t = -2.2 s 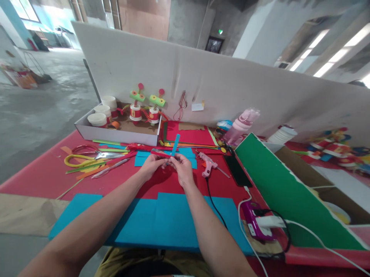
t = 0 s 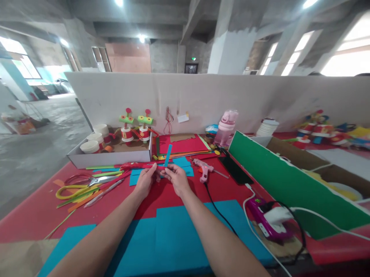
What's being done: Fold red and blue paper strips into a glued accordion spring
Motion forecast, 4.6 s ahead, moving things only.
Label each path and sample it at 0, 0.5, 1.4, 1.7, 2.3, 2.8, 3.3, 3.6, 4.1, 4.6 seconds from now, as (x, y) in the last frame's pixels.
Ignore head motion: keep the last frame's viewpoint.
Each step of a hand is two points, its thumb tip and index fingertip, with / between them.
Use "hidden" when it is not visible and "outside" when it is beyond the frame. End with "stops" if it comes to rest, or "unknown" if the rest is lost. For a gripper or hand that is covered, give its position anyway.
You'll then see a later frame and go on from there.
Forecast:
left hand: (158, 164)/(161, 174) (159, 165)/(162, 172) (163, 169)/(161, 174) (164, 170)/(161, 175) (164, 171)/(163, 174) (161, 168)/(160, 170) (161, 168)/(158, 172) (160, 167)/(160, 171) (164, 169)/(162, 172) (164, 170)/(163, 173)

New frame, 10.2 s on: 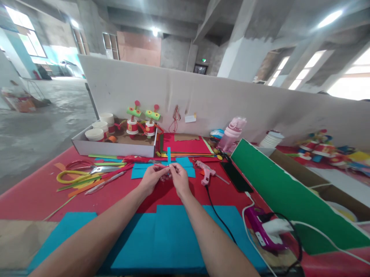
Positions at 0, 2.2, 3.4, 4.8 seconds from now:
right hand: (171, 164)/(169, 168) (222, 166)/(197, 179) (167, 166)/(166, 165) (166, 166)/(170, 168)

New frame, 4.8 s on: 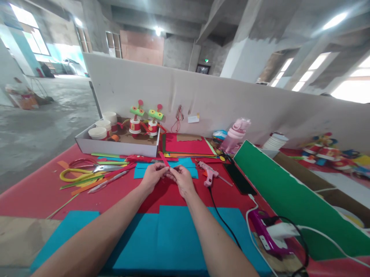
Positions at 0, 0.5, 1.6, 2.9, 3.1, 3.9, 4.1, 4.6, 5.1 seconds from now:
left hand: (170, 167)/(168, 169) (170, 167)/(168, 169) (170, 168)/(170, 169) (168, 165)/(166, 168) (164, 161)/(161, 166) (171, 167)/(169, 167) (171, 167)/(169, 168) stops
right hand: (170, 167)/(173, 169) (173, 167)/(175, 166) (170, 166)/(169, 165) (171, 166)/(172, 166) (172, 165)/(174, 166) (171, 166)/(174, 168) (170, 167)/(173, 169) (171, 165)/(171, 168) (189, 160)/(187, 163)

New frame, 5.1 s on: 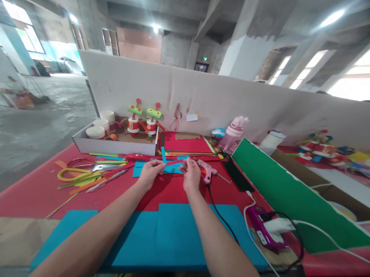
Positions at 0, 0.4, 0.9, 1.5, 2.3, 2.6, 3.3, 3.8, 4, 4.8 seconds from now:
right hand: (187, 158)/(185, 161) (171, 165)/(172, 167) (169, 166)/(170, 164) (168, 166)/(172, 165) (169, 164)/(170, 165) (168, 166)/(169, 165) (169, 165)/(171, 165) (168, 166)/(168, 166) (168, 165)/(168, 166) (170, 167)/(171, 165)

